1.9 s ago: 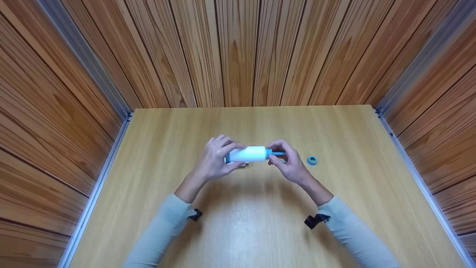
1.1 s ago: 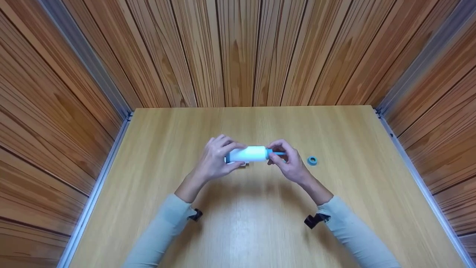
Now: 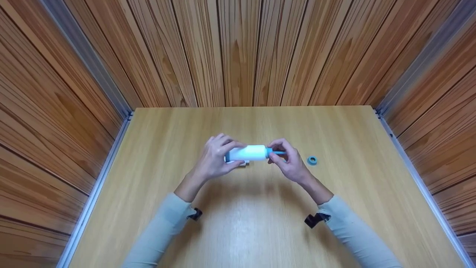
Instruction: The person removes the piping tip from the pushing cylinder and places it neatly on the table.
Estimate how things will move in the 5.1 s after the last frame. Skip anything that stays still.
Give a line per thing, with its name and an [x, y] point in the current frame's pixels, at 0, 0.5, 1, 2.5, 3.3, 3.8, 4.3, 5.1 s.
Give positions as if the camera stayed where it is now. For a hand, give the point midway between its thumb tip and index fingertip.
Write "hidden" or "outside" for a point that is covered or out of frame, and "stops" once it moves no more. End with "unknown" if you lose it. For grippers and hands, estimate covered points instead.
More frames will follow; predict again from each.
white piping cylinder with plunger: [245, 153] [245, 152] [245, 152] [240, 152] [229, 158] [231, 164] [231, 171] [231, 176]
left hand: [248, 155] [249, 154] [248, 154] [243, 154] [232, 159] [233, 166] [235, 172] [234, 177]

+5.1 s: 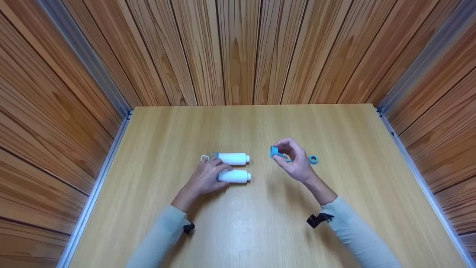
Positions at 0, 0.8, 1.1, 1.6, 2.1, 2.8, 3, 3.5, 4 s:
blue piping tip: [281, 155] [281, 156] [281, 156] [280, 155] [275, 158] [268, 158] stops
blue coupler ring: [274, 152] [272, 152] [273, 152] [272, 152] [268, 155] [260, 155] stops
left hand: [234, 177] [234, 178] [234, 179] [237, 176] [242, 160] [253, 156] [255, 155] [259, 155] [259, 154]
right hand: [277, 152] [276, 152] [276, 152] [275, 152] [271, 156] [264, 157] stops

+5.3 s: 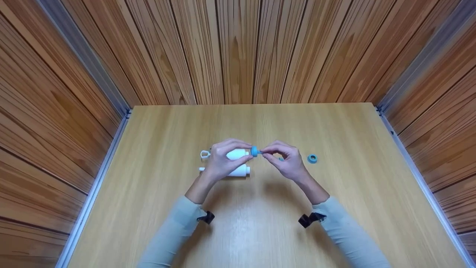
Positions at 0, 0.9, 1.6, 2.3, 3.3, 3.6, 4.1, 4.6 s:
blue coupler ring: [254, 151] [255, 153] [257, 152] [260, 153] [264, 151] [268, 151] [277, 150] [288, 150]
right hand: [266, 155] [264, 155] [263, 155] [265, 155] [269, 153] [273, 153] [282, 152] [293, 153]

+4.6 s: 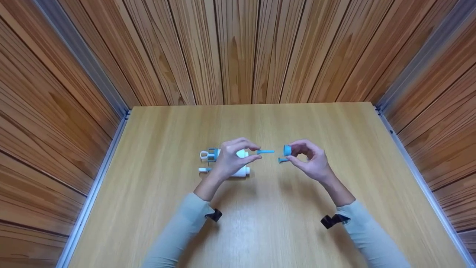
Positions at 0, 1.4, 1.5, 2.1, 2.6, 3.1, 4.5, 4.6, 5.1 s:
blue piping tip: [266, 152] [282, 151] [283, 152] [285, 161] [285, 165] [284, 171] [285, 175] stops
blue coupler ring: [287, 150] [317, 153] [316, 154] [318, 159] [317, 166] [316, 171] stops
left hand: [264, 153] [281, 152] [282, 153] [284, 162] [285, 166] [285, 172] [286, 175] stops
right hand: [293, 153] [321, 156] [321, 156] [323, 162] [321, 167] [320, 172] stops

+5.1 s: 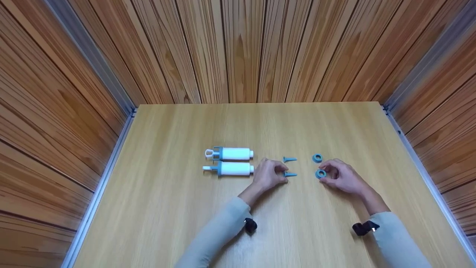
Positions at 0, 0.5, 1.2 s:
left hand: [292, 175] [289, 169] [265, 166]
right hand: [324, 175] [325, 169] [326, 163]

